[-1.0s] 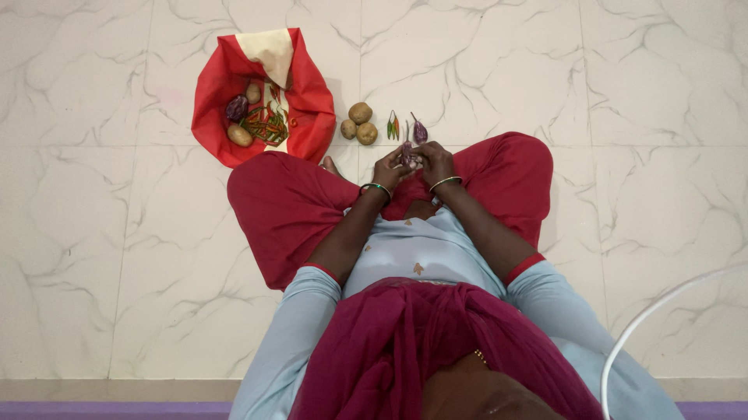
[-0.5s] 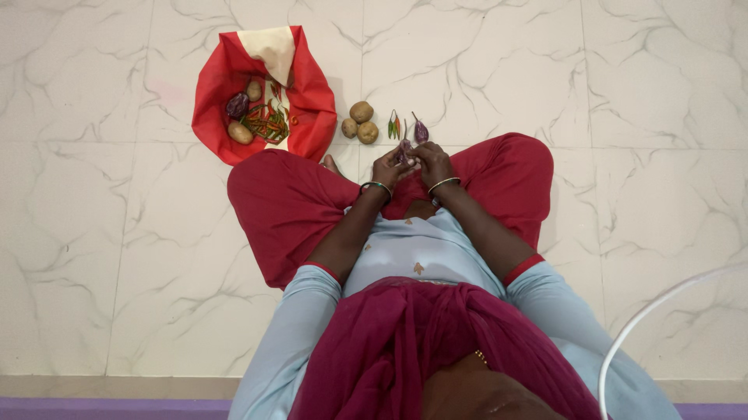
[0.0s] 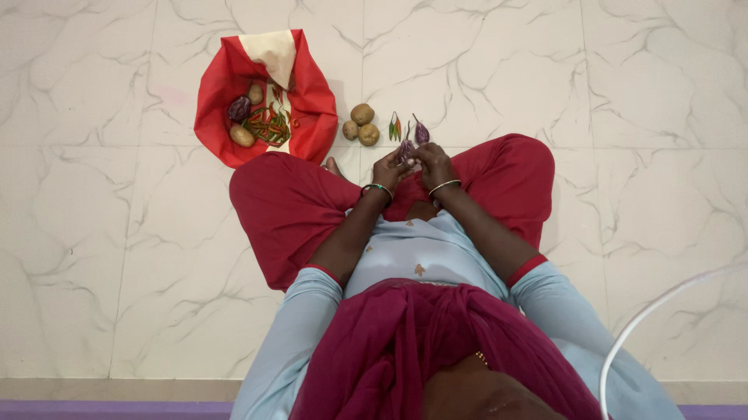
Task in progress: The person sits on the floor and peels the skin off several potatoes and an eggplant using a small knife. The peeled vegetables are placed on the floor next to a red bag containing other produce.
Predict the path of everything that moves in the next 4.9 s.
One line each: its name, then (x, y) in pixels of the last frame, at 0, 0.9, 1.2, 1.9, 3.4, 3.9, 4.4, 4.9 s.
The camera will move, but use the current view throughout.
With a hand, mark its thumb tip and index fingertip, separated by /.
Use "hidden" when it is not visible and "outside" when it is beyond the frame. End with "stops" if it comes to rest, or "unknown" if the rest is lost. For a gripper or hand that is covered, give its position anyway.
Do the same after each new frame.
right hand: (423, 158)/(412, 155) (433, 149)/(423, 142) (426, 158)/(412, 149) (428, 150)/(418, 141) (433, 146)/(421, 138) (420, 156)/(411, 147) (427, 152)/(419, 144) (433, 150)/(424, 143)

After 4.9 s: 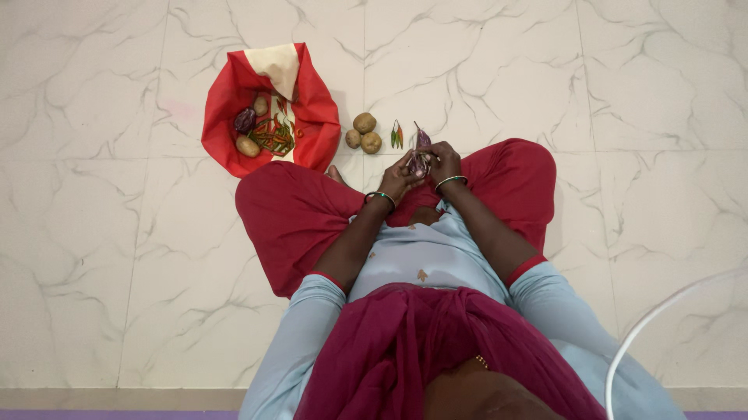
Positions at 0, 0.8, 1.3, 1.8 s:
small purple striped eggplant: (417, 163) (403, 158) (415, 164) (415, 160)
left hand: (420, 173)/(413, 148) (406, 163)/(402, 145) (413, 167)/(410, 150) (411, 168)/(409, 149)

